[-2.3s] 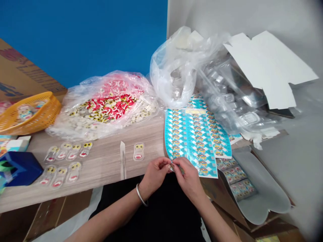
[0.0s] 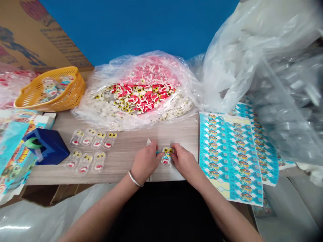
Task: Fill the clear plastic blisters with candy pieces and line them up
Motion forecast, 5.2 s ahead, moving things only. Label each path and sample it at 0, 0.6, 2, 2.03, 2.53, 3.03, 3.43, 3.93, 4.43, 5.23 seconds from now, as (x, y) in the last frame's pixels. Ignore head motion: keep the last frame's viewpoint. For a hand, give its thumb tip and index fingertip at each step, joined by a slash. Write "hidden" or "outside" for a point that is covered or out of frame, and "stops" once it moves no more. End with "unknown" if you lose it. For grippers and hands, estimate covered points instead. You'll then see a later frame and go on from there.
clear blister with candy eyes and mouth: (167, 156) (147, 188) (184, 158) (185, 158) (169, 157) hidden hidden hidden hidden hidden
clear blister with candy eyes and mouth: (110, 140) (110, 140) (110, 140) (110, 140) (110, 140) (110, 140) (112, 140) (144, 143) (169, 136) (169, 136)
clear blister with candy eyes and mouth: (99, 140) (99, 140) (99, 140) (99, 140) (99, 140) (99, 140) (99, 140) (99, 140) (99, 140) (136, 147)
clear blister with candy eyes and mouth: (89, 138) (89, 138) (89, 138) (89, 138) (89, 138) (89, 138) (89, 138) (89, 138) (89, 138) (128, 142)
blue label sticker: (166, 155) (144, 188) (181, 159) (182, 160) (169, 161) hidden hidden hidden hidden hidden
left hand: (162, 154)/(157, 151) (148, 185)/(148, 187) (179, 158)/(175, 154) (178, 158)/(174, 155) (168, 160)/(169, 154) unknown
right hand: (173, 155)/(170, 152) (153, 181)/(151, 176) (188, 159)/(185, 159) (189, 159)/(185, 159) (174, 158)/(172, 158) (159, 151)/(158, 149) (160, 159)/(160, 156) (167, 160)/(166, 159) (155, 164)/(152, 160) (140, 154)/(137, 152)

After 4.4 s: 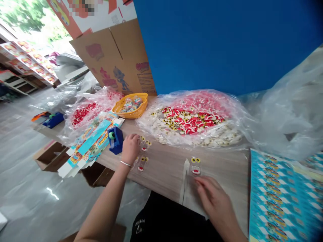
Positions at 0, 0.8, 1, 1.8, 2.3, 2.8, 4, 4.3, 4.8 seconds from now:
clear blister with candy eyes and mouth: (196, 166) (196, 166) (196, 166) (196, 166) (196, 166) (196, 166) (224, 162) (224, 163) (223, 189)
clear blister with candy eyes and mouth: (146, 146) (175, 162) (188, 168) (198, 165) stops
clear blister with candy eyes and mouth: (141, 141) (168, 155) (173, 156) stops
clear blister with candy eyes and mouth: (134, 141) hidden hidden (163, 153) stops
sheet of blue label stickers: (283, 202) (283, 202) (283, 202) outside (317, 223) stops
clear plastic blister lid: hidden hidden hidden hidden hidden (303, 127) (223, 162) (223, 162) (222, 188)
left hand: (141, 140)/(144, 139) (165, 155)/(165, 150) (171, 157)/(171, 151) (250, 208)/(257, 197) (245, 202)/(253, 192) (244, 200)/(252, 192) (217, 172)/(219, 166) (221, 169)/(221, 159) (225, 186)/(225, 181)
right hand: (197, 185)/(192, 181) (179, 170)/(176, 167) (194, 179)/(190, 174) outside (287, 133)/(287, 128) (314, 128)/(303, 127) (231, 162)/(225, 158) (232, 162)/(226, 158) (232, 189)/(228, 180)

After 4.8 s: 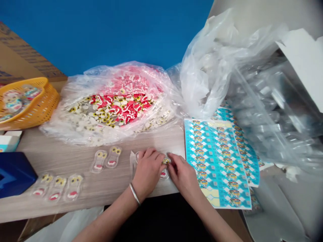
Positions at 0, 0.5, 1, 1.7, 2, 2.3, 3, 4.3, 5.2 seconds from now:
clear blister with candy eyes and mouth: (165, 167) (163, 165) (165, 169) (165, 169) (165, 169) (165, 169) (165, 169) (164, 169) (154, 186)
sheet of blue label stickers: (216, 161) (216, 161) (220, 167) (222, 169) (221, 166) (217, 164) (199, 170) stops
blue label sticker: hidden (203, 183) (203, 183) (196, 181) (197, 178) (200, 172) (198, 175) (164, 170) (153, 186)
clear plastic blister lid: (165, 167) (163, 165) (165, 169) (165, 169) (165, 169) (165, 169) (165, 169) (164, 169) (154, 186)
left hand: (165, 165)/(165, 159) (165, 176)/(167, 170) (192, 215)/(192, 204) (205, 195)/(203, 191) (206, 189)/(205, 185) (195, 187)/(197, 181) (200, 182)/(211, 186) (159, 171)/(159, 170) (146, 186)/(139, 187)
right hand: (171, 164)/(168, 157) (170, 162)/(167, 160) (219, 189)/(214, 182) (206, 192)/(200, 189) (207, 185)/(202, 185) (216, 176)/(212, 177) (208, 197)/(207, 195) (172, 173)/(173, 170) (161, 182)/(159, 177)

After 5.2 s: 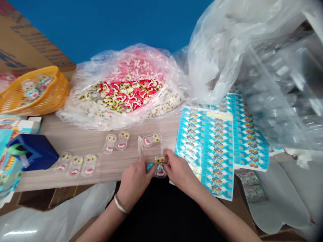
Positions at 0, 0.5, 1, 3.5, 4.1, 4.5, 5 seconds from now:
clear blister with candy eyes and mouth: (160, 167) (156, 176) (157, 167) hidden hidden hidden hidden
blue label sticker: (159, 167) (154, 177) (157, 170) hidden hidden hidden hidden
blue label sticker: hidden hidden hidden (187, 159) (182, 165) (185, 161) (192, 157)
clear plastic blister lid: (160, 167) (156, 176) (157, 167) hidden hidden hidden hidden
left hand: (153, 166)/(146, 167) (155, 175)/(157, 179) (158, 172)/(157, 170) unknown
right hand: (167, 163)/(165, 158) (161, 172)/(159, 166) (172, 169)/(170, 155) (200, 146)/(199, 137) (185, 166)/(182, 164) (191, 164)/(185, 165) (200, 154)/(197, 158)

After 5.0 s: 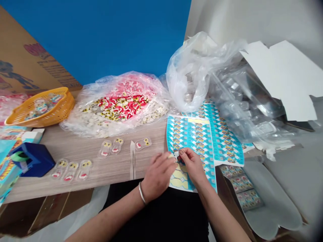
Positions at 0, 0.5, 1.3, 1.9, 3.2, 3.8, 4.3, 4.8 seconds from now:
clear blister with candy eyes and mouth: (143, 143) (143, 143) (146, 151) (149, 150) (131, 183) (145, 172) (147, 155) (148, 157)
sheet of blue label stickers: (190, 153) (198, 150) stops
blue label sticker: (177, 156) (166, 157) (129, 148) (152, 158) (131, 186) (145, 170) (146, 157) (149, 159)
left hand: (169, 168)/(177, 164) (160, 154)/(168, 157) (123, 150)/(124, 154) (147, 157)/(149, 152) (132, 180)/(133, 183) (143, 170)/(146, 168) (148, 155)/(145, 155) (144, 154)/(147, 153)
right hand: (181, 150)/(181, 155) (171, 161)/(166, 160) (152, 149)/(142, 150) (153, 155)/(155, 155) (136, 179)/(135, 172) (146, 168)/(151, 170) (153, 152)/(153, 154) (149, 156)/(150, 159)

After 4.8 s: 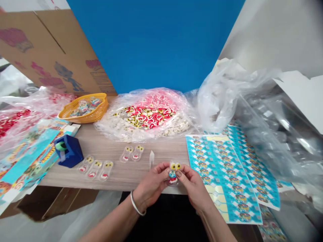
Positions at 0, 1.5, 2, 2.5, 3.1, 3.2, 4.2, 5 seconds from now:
clear blister with candy eyes and mouth: (137, 153) (173, 168) (177, 168) (177, 168) (177, 168) (177, 168) (177, 168) (174, 170)
clear blister with candy eyes and mouth: (127, 153) (150, 156) (150, 159) stops
sheet of blue label stickers: (221, 176) (221, 176) (215, 172) (219, 173) (218, 172) (218, 173) (221, 175) (221, 175)
blue label sticker: hidden (206, 180) (206, 180) (203, 183) (207, 175) (206, 175) (179, 178) (173, 170)
left hand: (173, 169)/(172, 168) (157, 161)/(157, 156) (208, 203)/(204, 197) (210, 188)/(208, 187) (198, 185)/(204, 180) (203, 191)/(213, 190) (177, 173)/(176, 179) (170, 166)/(168, 163)
right hand: (177, 172)/(174, 175) (172, 177)/(174, 160) (215, 188)/(212, 181) (209, 183)/(203, 180) (217, 171)/(214, 174) (215, 171)/(213, 174) (187, 176)/(186, 169) (180, 171)/(179, 167)

